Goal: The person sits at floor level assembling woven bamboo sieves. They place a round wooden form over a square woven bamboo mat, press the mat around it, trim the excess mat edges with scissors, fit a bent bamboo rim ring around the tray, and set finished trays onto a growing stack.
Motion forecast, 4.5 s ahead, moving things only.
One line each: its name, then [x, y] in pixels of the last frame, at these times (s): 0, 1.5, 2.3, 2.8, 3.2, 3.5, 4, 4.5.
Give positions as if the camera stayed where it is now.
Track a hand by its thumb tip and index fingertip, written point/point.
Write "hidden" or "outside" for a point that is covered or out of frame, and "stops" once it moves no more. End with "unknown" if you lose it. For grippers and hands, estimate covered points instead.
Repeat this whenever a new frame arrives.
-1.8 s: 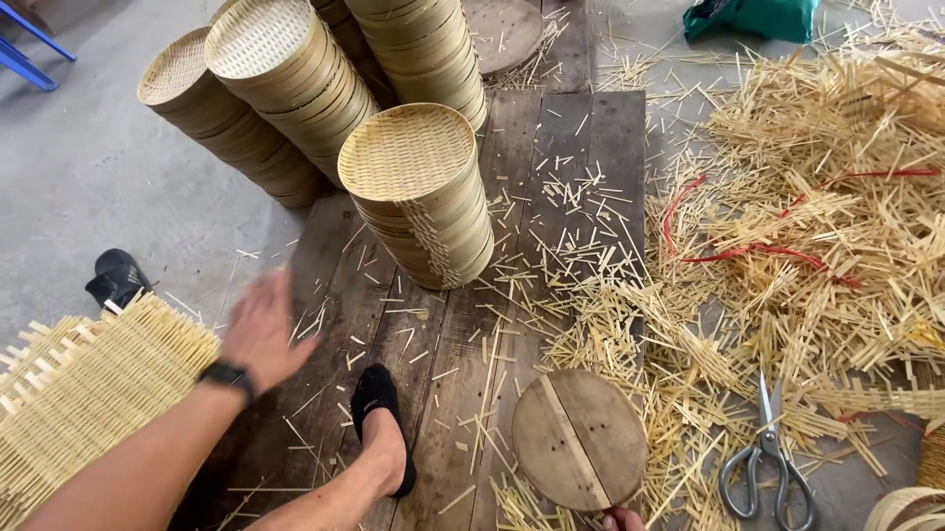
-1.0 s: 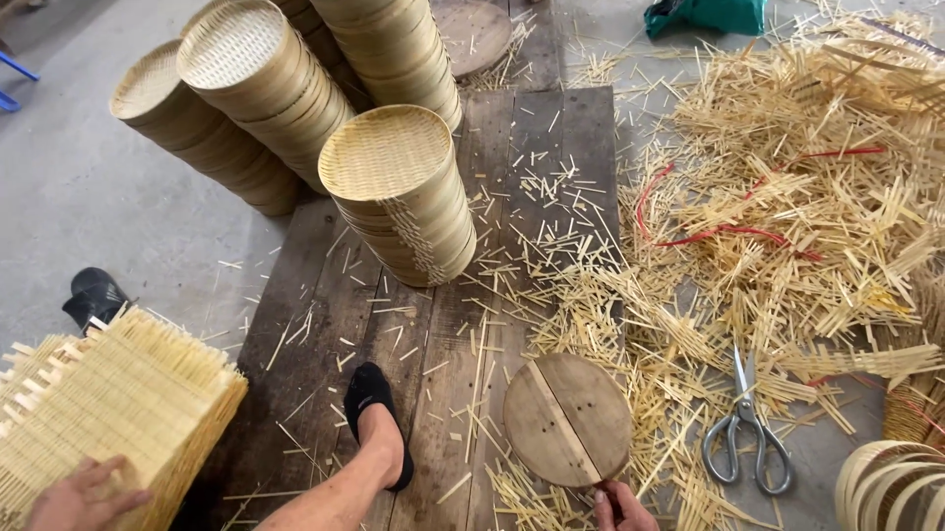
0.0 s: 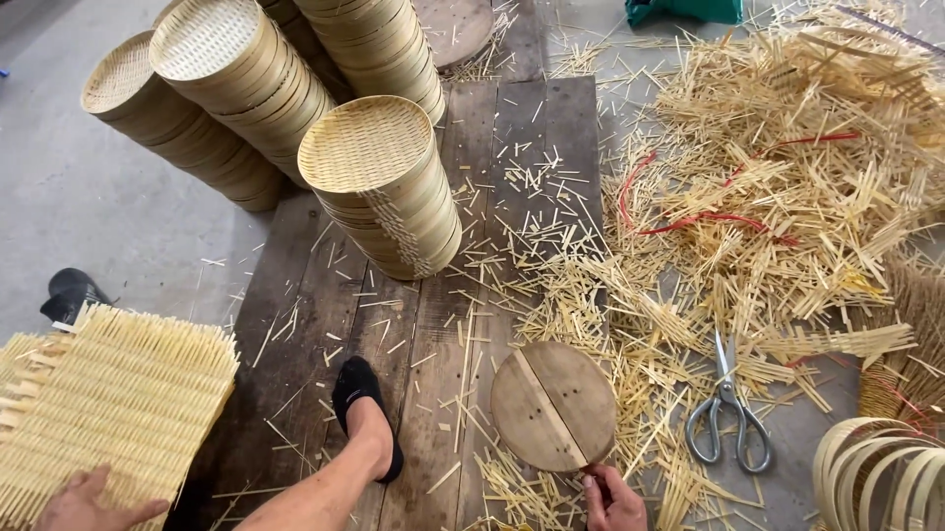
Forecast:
woven bamboo mat: [118, 420] [576, 404] [577, 391] [569, 391] [591, 405] stops
bamboo rim ring: hidden hidden hidden hidden outside outside [766, 431] [699, 438]
left hand: [307, 359]/[322, 323] outside/[519, 518] [503, 396]/[498, 394] [492, 394]/[466, 377] [464, 382]/[438, 364] [495, 366]/[468, 340] [755, 446]/[755, 412] [611, 365]/[606, 450]
right hand: [590, 480]/[591, 470] [630, 441]/[627, 427] [630, 420]/[633, 410] [755, 431]/[776, 424] outside outside [809, 462]/[794, 417] [634, 467]/[641, 467]

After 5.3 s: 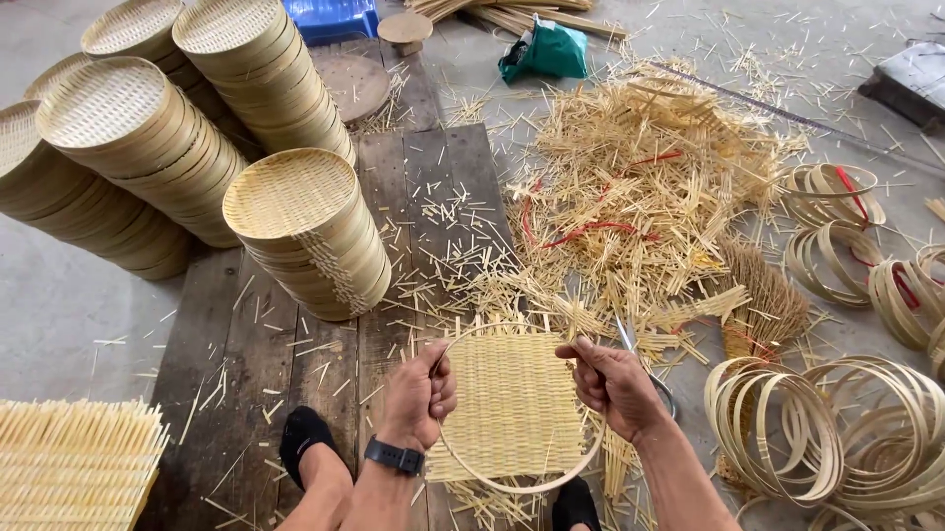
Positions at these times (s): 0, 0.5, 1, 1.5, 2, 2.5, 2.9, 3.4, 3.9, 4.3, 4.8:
woven bamboo mat: [505, 404] [505, 404] [505, 404] [505, 404] [505, 404] [505, 404] [505, 404] [505, 404] [495, 404] [509, 374] [513, 365]
bamboo rim ring: [514, 407] [511, 429] [488, 392] [486, 380] [490, 384] [485, 391] [492, 408] [493, 404] [494, 416] [505, 397] [508, 391]
left hand: [438, 341]/[439, 368] [446, 349]/[441, 378] [418, 376]/[417, 370] [430, 385]/[426, 383] [433, 381]/[427, 386] [421, 385]/[420, 386] [435, 400]/[428, 402] [435, 396]/[429, 395] [435, 405]/[428, 403] [489, 349]/[489, 342] [494, 336]/[493, 334]
right hand: [588, 340]/[563, 355] [572, 351]/[563, 381] [553, 360]/[552, 360] [542, 367]/[541, 354] [541, 375]/[538, 350] [539, 379]/[544, 378] [545, 395]/[553, 390] [547, 391]/[555, 385] [540, 410]/[549, 391] [477, 442]/[475, 401] [470, 430]/[470, 397]

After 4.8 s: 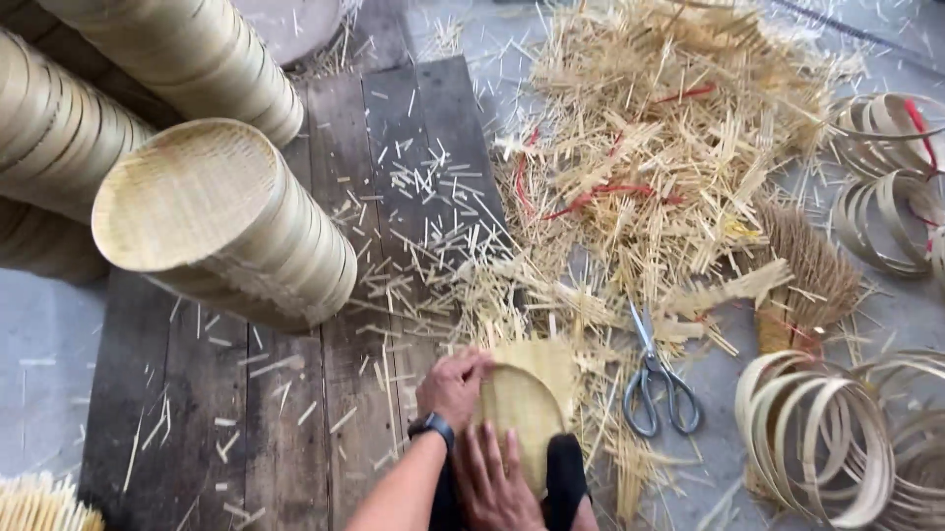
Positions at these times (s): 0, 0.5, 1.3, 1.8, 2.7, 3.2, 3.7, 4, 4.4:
round wooden form: hidden hidden hidden hidden hidden hidden [449, 449] [455, 467] [464, 461]
woven bamboo mat: [512, 416] [513, 429] [515, 411] [498, 428] [486, 411] [483, 443] [452, 456] [459, 472] [468, 464]
bamboo rim ring: [506, 428] [508, 434] [510, 419] [498, 429] [482, 413] [477, 438] [449, 449] [455, 467] [464, 461]
metal scissors: [654, 372] [654, 372] [654, 372] [654, 372] [654, 372] [654, 372] [654, 372] [630, 395] [632, 405]
left hand: [488, 359]/[486, 353] [493, 370]/[497, 360] [492, 363]/[496, 357] [483, 360]/[485, 367] [445, 359]/[436, 389] [471, 398]/[444, 387] outside/[454, 490] [487, 507]/[475, 428] [487, 496]/[488, 439]
right hand: [462, 479]/[461, 440] [462, 488]/[464, 462] [465, 457]/[463, 432] [500, 364]/[500, 365] [513, 355]/[509, 373] [555, 376]/[556, 374] [633, 447]/[637, 442] [632, 445]/[658, 418] [629, 448]/[631, 442]

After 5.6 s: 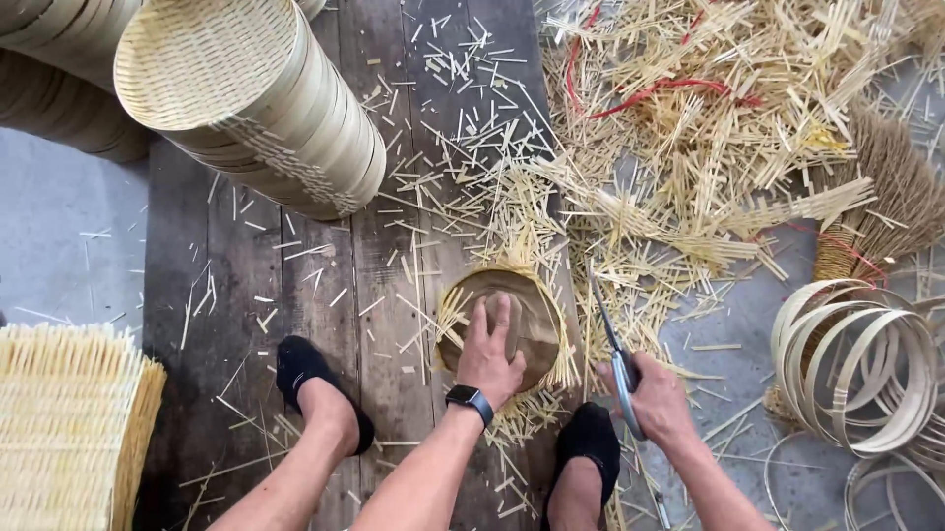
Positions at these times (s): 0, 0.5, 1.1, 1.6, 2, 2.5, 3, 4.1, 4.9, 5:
round wooden form: [499, 332] [502, 348] [513, 347] [513, 351] [508, 341] [511, 345] [511, 343] [511, 351] [510, 359] [507, 358]
woven bamboo mat: [501, 333] [502, 348] [513, 347] [513, 356] [505, 343] [510, 345] [511, 340] hidden hidden hidden
bamboo rim ring: [499, 332] [502, 348] [513, 347] [513, 351] [508, 341] [511, 345] [511, 343] [511, 351] [510, 359] [507, 358]
metal scissors: [617, 357] [598, 340] [587, 321] [604, 331] [601, 323] [609, 327] [602, 328] [600, 328] [590, 326] [601, 333]
left hand: [520, 355]/[502, 295] [519, 370]/[511, 303] [524, 370]/[507, 303] [513, 383]/[538, 318] [522, 383]/[545, 326] [531, 387]/[540, 364] [541, 375]/[496, 317] [497, 377]/[521, 313] [546, 384]/[537, 345] [538, 387]/[534, 347]
right hand: [593, 372]/[617, 383] [618, 363]/[630, 337] [617, 343]/[634, 330] [631, 344]/[641, 333] [626, 336]/[638, 328] [628, 337]/[643, 330] [624, 342]/[637, 328] [634, 337]/[637, 325] [609, 348]/[625, 324] [632, 350]/[634, 325]

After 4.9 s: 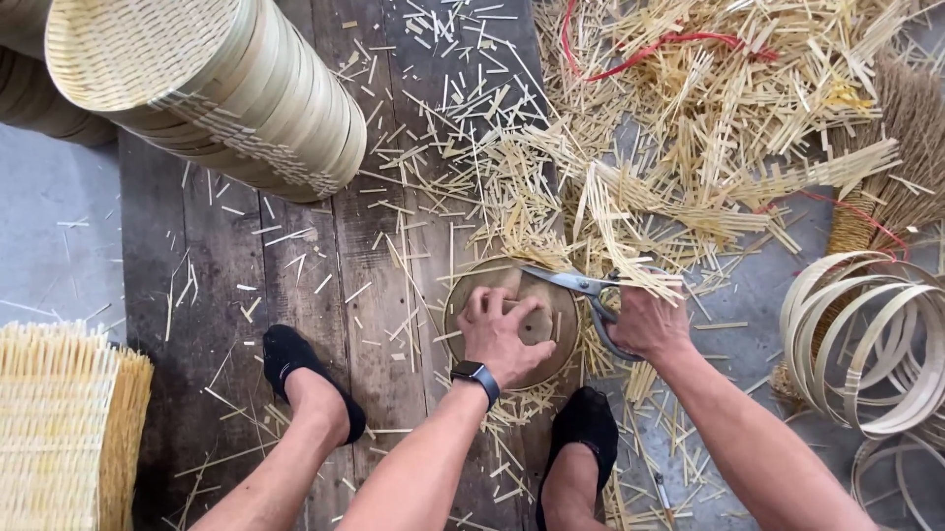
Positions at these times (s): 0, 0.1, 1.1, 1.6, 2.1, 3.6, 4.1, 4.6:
round wooden form: [511, 324] [508, 324] [502, 328] [523, 326] [537, 334] [511, 318] [545, 323] [618, 314]
woven bamboo mat: hidden hidden hidden hidden hidden hidden [532, 300] [479, 302]
bamboo rim ring: [511, 324] [508, 324] [502, 328] [523, 326] [537, 334] [511, 318] [532, 300] [479, 302]
metal scissors: [594, 288] [605, 294] [604, 291] [670, 266] stops
left hand: [548, 349]/[538, 309] [540, 352]/[535, 311] [520, 376]/[529, 342] [509, 258]/[500, 258] [523, 257]/[514, 255] [498, 370]/[493, 360] [513, 354]/[497, 312] [424, 267]/[428, 299]
right hand: [614, 309]/[632, 284] [639, 311]/[641, 284] [630, 308]/[641, 297] [591, 301]/[598, 288] [583, 294]/[590, 293] [561, 353]/[556, 358] [540, 334]/[551, 313] [653, 325]/[623, 308]

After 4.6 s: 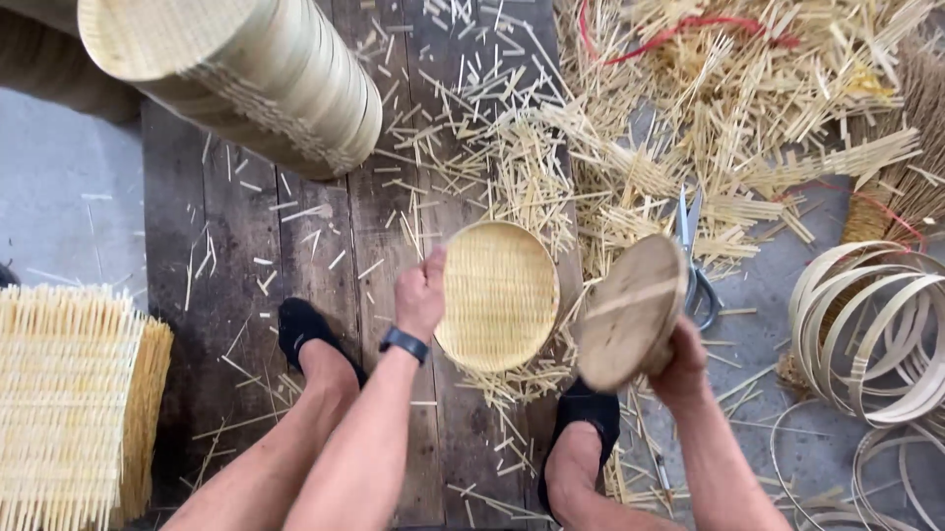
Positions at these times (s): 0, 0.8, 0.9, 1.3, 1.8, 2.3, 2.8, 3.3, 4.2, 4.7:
round wooden form: [632, 313] [662, 326] [662, 330] [667, 332] [667, 332] [624, 308] [614, 315] [584, 311] [529, 302] hidden
woven bamboo mat: [495, 296] [496, 234] [421, 138] outside outside outside outside outside outside outside
bamboo rim ring: [495, 296] [496, 234] [421, 138] outside outside outside outside outside outside outside
woven bamboo mat: [66, 407] [66, 407] [66, 407] [66, 407] [66, 407] [66, 407] [66, 407] [66, 407] outside [474, 318]
left hand: [442, 260]/[445, 293] [471, 306]/[491, 283] [417, 234]/[442, 209] [173, 52]/[196, 36] [175, 80]/[203, 89] [149, 72]/[182, 62] [144, 75]/[172, 49] [180, 110]/[199, 72] [199, 386]/[160, 327] [419, 386]/[444, 352]
right hand: [667, 323]/[638, 307] [647, 327]/[715, 313] [647, 329]/[716, 316] [650, 332]/[725, 316] [657, 327]/[728, 312] [631, 311]/[676, 286] [622, 315]/[666, 292] [595, 309]/[614, 282] [581, 333]/[577, 316] [618, 296]/[573, 300]

